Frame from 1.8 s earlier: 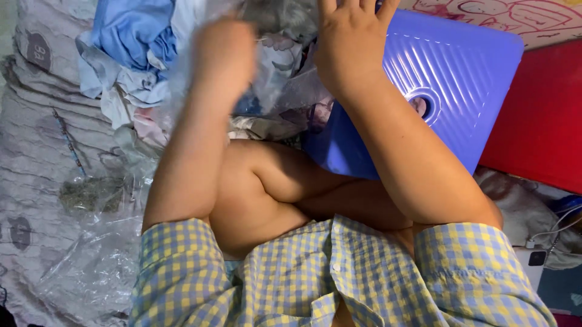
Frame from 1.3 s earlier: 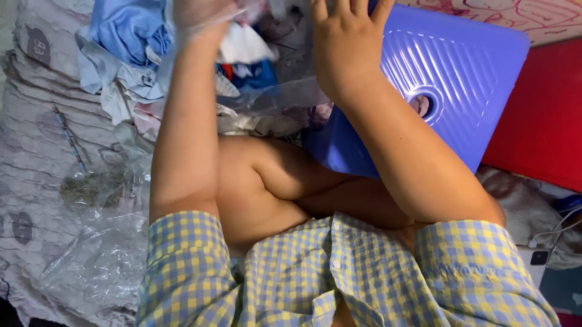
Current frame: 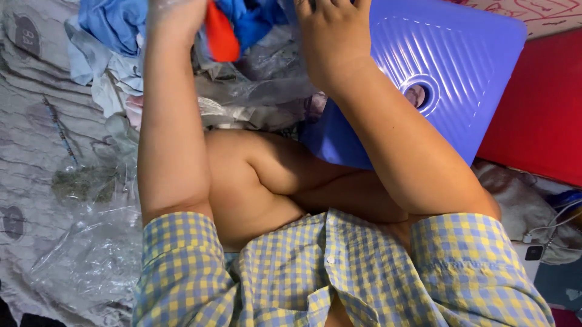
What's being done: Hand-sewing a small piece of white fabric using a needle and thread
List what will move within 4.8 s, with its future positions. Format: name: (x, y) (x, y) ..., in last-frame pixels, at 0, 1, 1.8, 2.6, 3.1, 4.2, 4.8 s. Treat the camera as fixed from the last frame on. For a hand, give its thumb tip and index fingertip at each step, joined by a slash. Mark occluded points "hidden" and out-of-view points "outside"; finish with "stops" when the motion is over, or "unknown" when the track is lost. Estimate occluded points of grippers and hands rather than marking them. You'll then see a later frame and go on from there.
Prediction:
white-handled needle tool: hidden hidden outside (224, 52) (228, 0) (180, 29) hidden
bright blue and red fabric scrap: (238, 25) (275, 49) (261, 39) (238, 85) stops
white fabric with gray leaf print: (232, 32) (232, 32) (232, 32) (232, 32) (238, 41) (263, 52) (263, 34)
clear plastic bag of scraps: (255, 64) hidden (258, 78) (253, 54) (247, 72) stops
left hand: (232, 17)/(235, 12) (255, 70)/(251, 68) (236, 4)/outside (232, 61)/(232, 57) (246, 13)/outside (207, 36)/(209, 28) (171, 31)/(171, 18)

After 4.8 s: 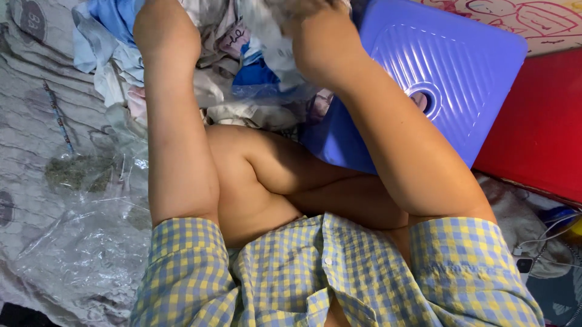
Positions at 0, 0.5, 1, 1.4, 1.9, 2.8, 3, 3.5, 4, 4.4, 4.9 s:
white floral fabric piece: (218, 38) (219, 30) (242, 79) (259, 70) (266, 54) (431, 85) (432, 120) (423, 97) (411, 137) (432, 125) (438, 117)
white-handled needle tool: hidden hidden (217, 41) (212, 40) (192, 37) (373, 16) (390, 55) (349, 37) (384, 87) (356, 76) (340, 65)
white fabric with gray leaf print: (273, 32) (279, 67) stops
clear plastic bag of scraps: (246, 64) (250, 58) (241, 39) stops
left hand: (179, 24)/(180, 11) (208, 17)/(203, 18) (231, 61)/(236, 54) (233, 54)/(228, 52) (224, 55)/(231, 35) (414, 22)/(364, 69) (427, 71)/(382, 94) (387, 37)/(381, 61) (415, 103)/(413, 110) (392, 97)/(416, 46) (385, 76)/(404, 28)
right hand: (300, 41)/(290, 40) (313, 67)/(318, 69) (284, 88)/(254, 8) (281, 41)/(285, 54) (307, 65)/(289, 8) (488, 174)/(475, 166) (485, 173)/(474, 137) (445, 162)/(452, 166) (414, 141)/(424, 127) (477, 114)/(460, 98) (488, 108)/(471, 87)

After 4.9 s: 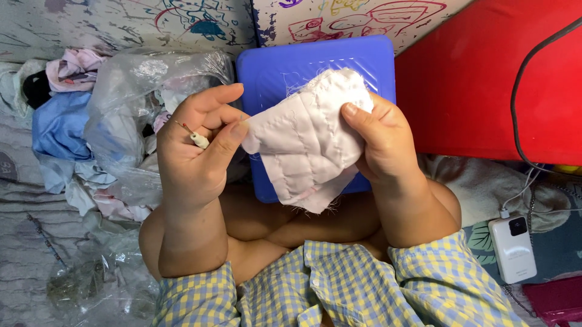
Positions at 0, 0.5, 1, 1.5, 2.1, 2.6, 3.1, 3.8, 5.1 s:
white floral fabric piece: (307, 138) (327, 190) (356, 165) (332, 135) (312, 139) (301, 136) (323, 153) (330, 172) (331, 170)
white-handled needle tool: (197, 139) (272, 172) (274, 152) (270, 181) hidden hidden (262, 157) (262, 146) (320, 125)
left hand: (243, 129)/(235, 92) (312, 184)/(303, 123) (289, 155)/(306, 148) (289, 181)/(299, 173) (286, 158)/(295, 115) (265, 130)/(261, 122) (296, 159)/(290, 161) (302, 139)/(307, 141) (301, 138)/(315, 123)
right hand: (350, 113)/(334, 99) (324, 162)/(336, 159) (432, 141)/(445, 139) (311, 186)/(310, 151) (348, 152)/(327, 128) (329, 159)/(326, 136) (318, 175)/(341, 63) (327, 142)/(324, 139) (337, 130)/(329, 125)

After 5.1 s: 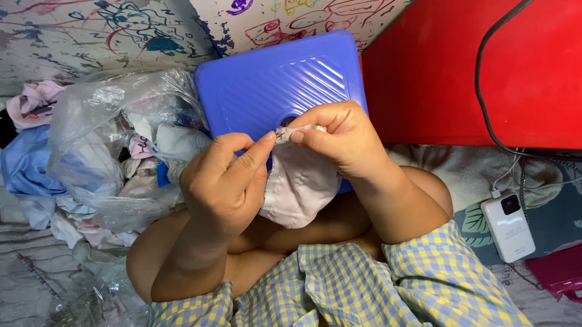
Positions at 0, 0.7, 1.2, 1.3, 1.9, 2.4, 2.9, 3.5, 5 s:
white floral fabric piece: (298, 180) (299, 182) (299, 182) (300, 182) (250, 123) (250, 118) (253, 122) (258, 119) (245, 120)
white-handled needle tool: (276, 137) (281, 142) (277, 146) (244, 159) (214, 162) (248, 149) (247, 149) (266, 136) (287, 125)
left hand: (261, 153)/(270, 137) (262, 157)/(275, 142) (266, 164)/(275, 148) (267, 160)/(265, 135) (224, 144)/(232, 129) (270, 150)/(271, 127) (269, 144)/(268, 137) (264, 137)/(271, 114) (273, 137)/(285, 124)
right hand: (300, 138)/(290, 134) (298, 141)/(290, 140) (300, 134)/(292, 138) (302, 130)/(296, 134) (312, 152)/(310, 149) (286, 142)/(281, 139) (280, 149)/(280, 147) (293, 124)/(289, 121) (299, 129)/(292, 125)

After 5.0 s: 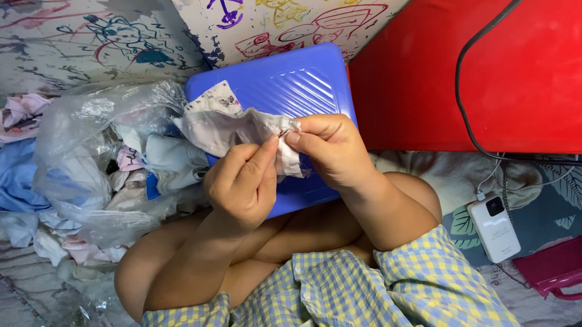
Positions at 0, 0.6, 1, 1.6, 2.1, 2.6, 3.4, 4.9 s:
right hand: (292, 138)/(286, 134) (292, 140)/(284, 138) (291, 140)/(282, 139) (290, 140)/(284, 144) (290, 141)/(284, 149) (292, 140)/(283, 148) (296, 137)/(289, 145) (297, 139)/(289, 142)

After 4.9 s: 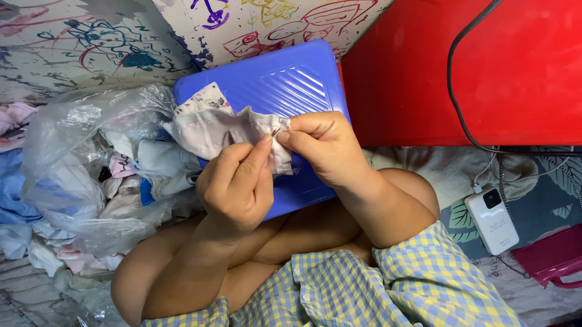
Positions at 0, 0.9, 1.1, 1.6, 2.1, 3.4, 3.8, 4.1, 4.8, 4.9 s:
white-handled needle tool: (275, 134) (263, 130) (270, 134) (264, 131) (274, 131) (267, 131) stops
right hand: (288, 137)/(279, 141) (285, 140)/(280, 149) (289, 137)/(280, 142) (282, 142)/(274, 144) (287, 133)/(280, 138) (281, 137)/(276, 133) (282, 135)/(276, 127) stops

